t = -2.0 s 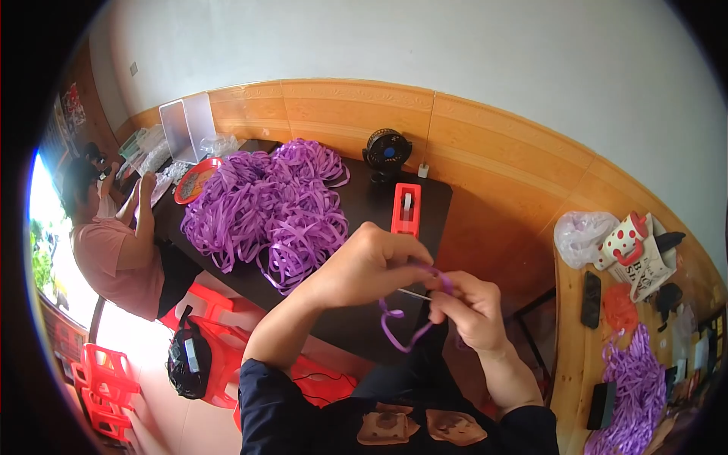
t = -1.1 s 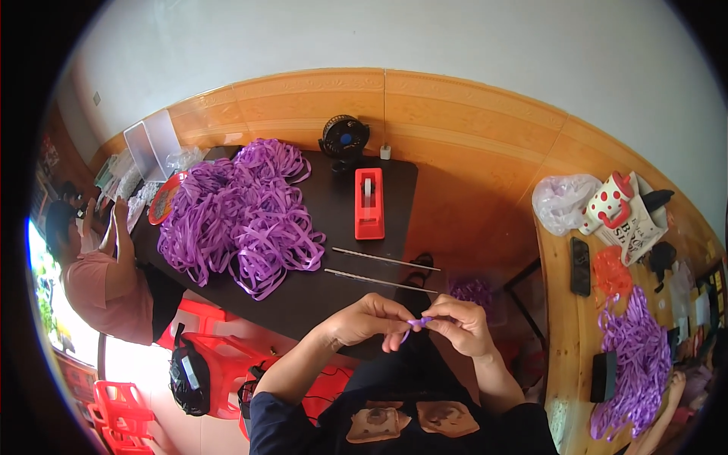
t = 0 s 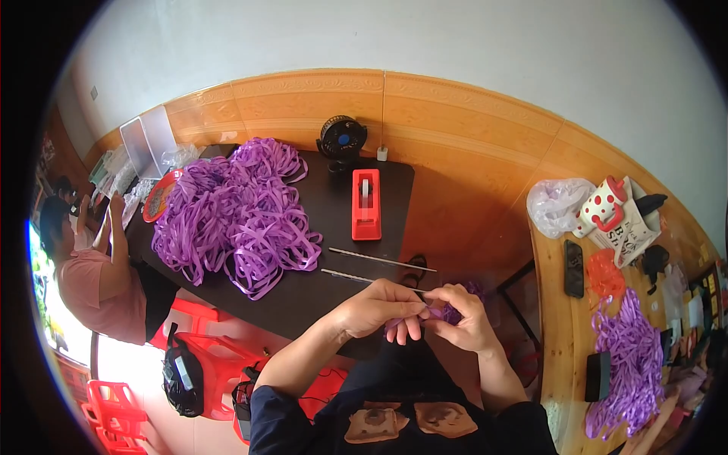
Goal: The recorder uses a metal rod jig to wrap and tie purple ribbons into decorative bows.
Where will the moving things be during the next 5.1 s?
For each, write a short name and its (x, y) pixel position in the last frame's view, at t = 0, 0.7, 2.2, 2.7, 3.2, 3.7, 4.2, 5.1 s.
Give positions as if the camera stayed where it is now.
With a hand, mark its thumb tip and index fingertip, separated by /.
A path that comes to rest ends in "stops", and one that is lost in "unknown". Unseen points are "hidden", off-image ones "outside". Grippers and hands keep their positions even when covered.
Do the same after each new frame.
purple ribbon: (430, 314) (427, 316) (425, 305) (428, 310) (422, 309) (429, 318) (421, 342) (433, 343)
left hand: (420, 304)/(425, 319) (422, 319)/(426, 333) (421, 290)/(431, 230) (429, 303)/(437, 228) (423, 283)/(430, 237) (432, 312)/(448, 289) (427, 336)/(438, 323) (433, 327)/(442, 331)
right hand: (431, 320)/(428, 301) (439, 312)/(441, 309) (415, 381)/(412, 371) (417, 390)/(412, 378) (422, 378)/(419, 367) (453, 326)/(458, 306) (442, 331)/(445, 324) (449, 331)/(451, 328)

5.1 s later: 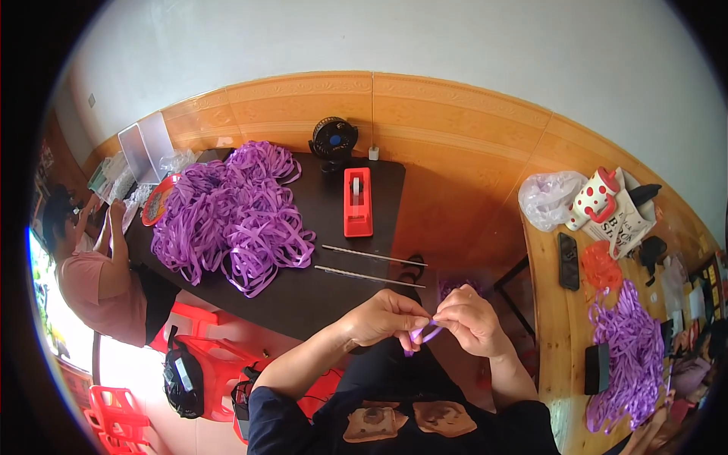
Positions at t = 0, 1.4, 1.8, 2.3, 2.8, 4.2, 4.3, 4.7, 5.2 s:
purple ribbon: (423, 334) (426, 329) (433, 318) (415, 273) (411, 287) (397, 325) (399, 324) (401, 313) (400, 311)
left hand: (423, 319)/(432, 323) (421, 333)/(427, 334) (431, 327)/(434, 329) (414, 290)/(416, 286) (413, 309)/(416, 306) (393, 354)/(393, 347) (394, 356)/(394, 348) (394, 356)/(395, 354) (393, 358)/(392, 356)
right hand: (439, 323)/(440, 319) (445, 324)/(440, 317) (448, 295)/(444, 289) (419, 251)/(414, 246) (401, 285)/(399, 280) (380, 389)/(378, 391) (381, 389)/(379, 391) (397, 369)/(394, 371) (401, 320)/(398, 314)

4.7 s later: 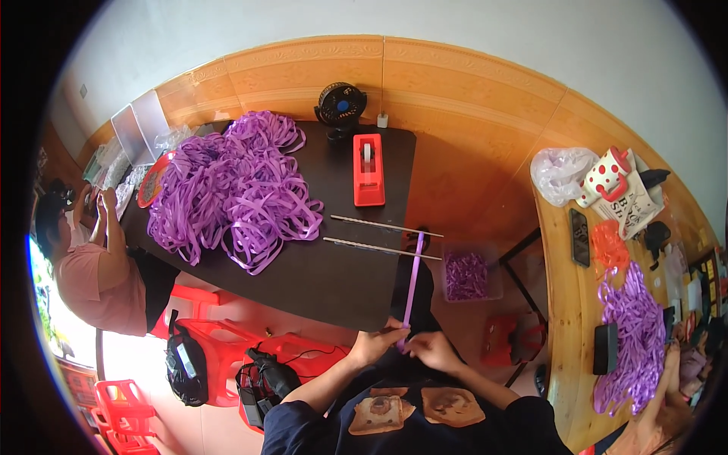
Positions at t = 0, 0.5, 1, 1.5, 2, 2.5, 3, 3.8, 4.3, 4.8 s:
purple ribbon: (412, 287) (413, 285) (413, 293) (421, 218) (417, 244) (418, 250) (415, 253) (415, 274) stops
left hand: (406, 332)/(406, 330) (405, 335)/(404, 333) (394, 325)/(408, 323) (425, 294)/(431, 285) (419, 250)/(415, 236) (423, 248)/(427, 244) (419, 257)/(425, 254) (419, 293)/(423, 288) (411, 303)/(414, 308) (411, 318)/(413, 319)
right hand: (408, 346)/(405, 348) (414, 294)/(412, 288) (413, 299)/(412, 292) (429, 201)/(426, 203) (416, 231)/(409, 236) (418, 256)/(417, 263) (421, 296)/(426, 282) (421, 317)/(418, 318) (411, 321)/(408, 327) (428, 295)/(423, 288)

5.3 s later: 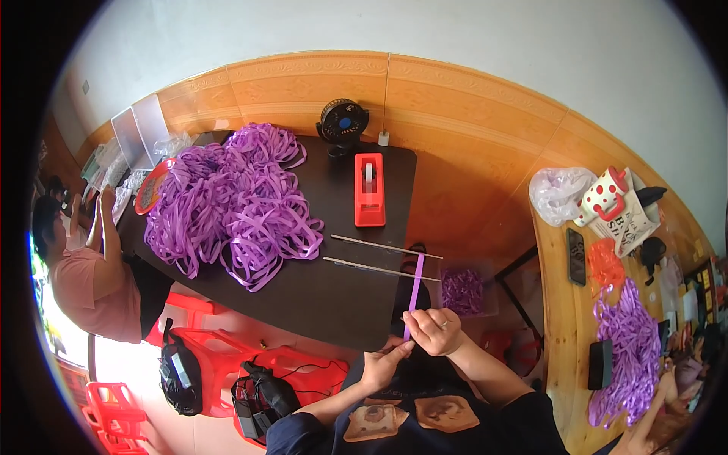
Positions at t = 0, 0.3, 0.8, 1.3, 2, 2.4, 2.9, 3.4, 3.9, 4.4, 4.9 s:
purple ribbon: (415, 291) (420, 279) (422, 260) (418, 270) stops
left hand: (407, 345)/(408, 347) (410, 339)/(412, 330) (422, 285)/(410, 268) (420, 269)/(424, 262) (426, 286)/(423, 278) (407, 267)/(422, 280) (394, 265)/(425, 276) (401, 263)/(427, 276) (402, 266)/(433, 271) (399, 267)/(429, 275) (400, 269)/(428, 274)
right hand: (415, 321)/(411, 316) (427, 281)/(423, 275) (420, 239)/(426, 245) (427, 275)/(423, 266) (416, 289)/(410, 287) (415, 285)/(410, 290) (432, 240)/(427, 241) (370, 191)/(372, 196) (380, 216)/(383, 225) (420, 242)/(420, 245) (425, 267)/(428, 272)

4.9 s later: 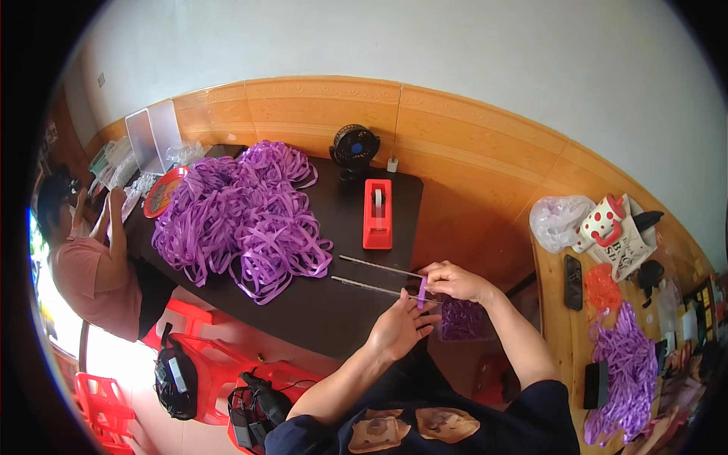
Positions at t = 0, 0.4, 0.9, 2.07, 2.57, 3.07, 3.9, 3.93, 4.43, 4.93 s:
right hand: (428, 290)/(430, 294) (425, 289)/(430, 293) (423, 291)/(433, 295) (441, 289)/(430, 289) (444, 290)/(433, 288) (449, 285)/(439, 292) (437, 291)/(433, 282) (436, 292)/(433, 282) (422, 292)/(416, 274) (429, 291)/(427, 274)

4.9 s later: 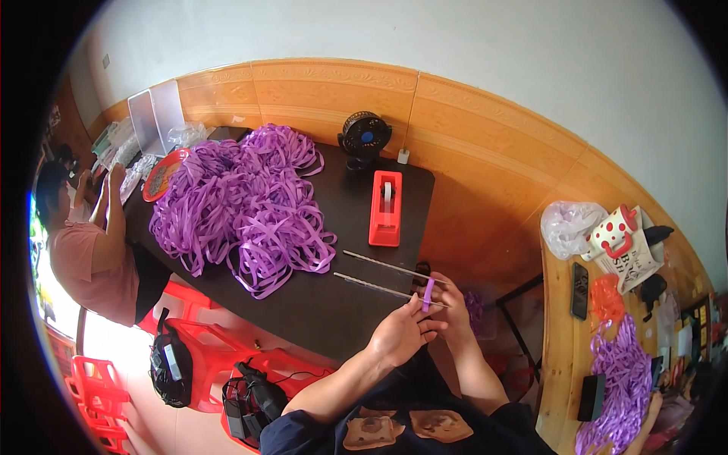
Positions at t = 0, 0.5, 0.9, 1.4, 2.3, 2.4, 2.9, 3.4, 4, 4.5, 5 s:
purple ribbon: hidden hidden hidden hidden hidden hidden hidden hidden hidden (358, 309) (416, 341)
left hand: (413, 297)/(438, 302) (414, 296)/(437, 300) (413, 296)/(437, 301) (411, 295)/(435, 301) (407, 295)/(434, 301) (407, 295)/(434, 301) (409, 296)/(435, 302) (416, 299)/(437, 302) (322, 268)/(317, 260) (401, 362)/(406, 351) (311, 286)/(318, 277)
right hand: (435, 292)/(434, 273) (432, 290)/(438, 265) (430, 289)/(436, 265) (451, 276)/(426, 261) (432, 287)/(425, 261) (432, 288)/(425, 262) (438, 292)/(428, 265) (448, 284)/(433, 264) (495, 294)/(502, 284) (401, 351)/(390, 333) (465, 378)/(471, 374)

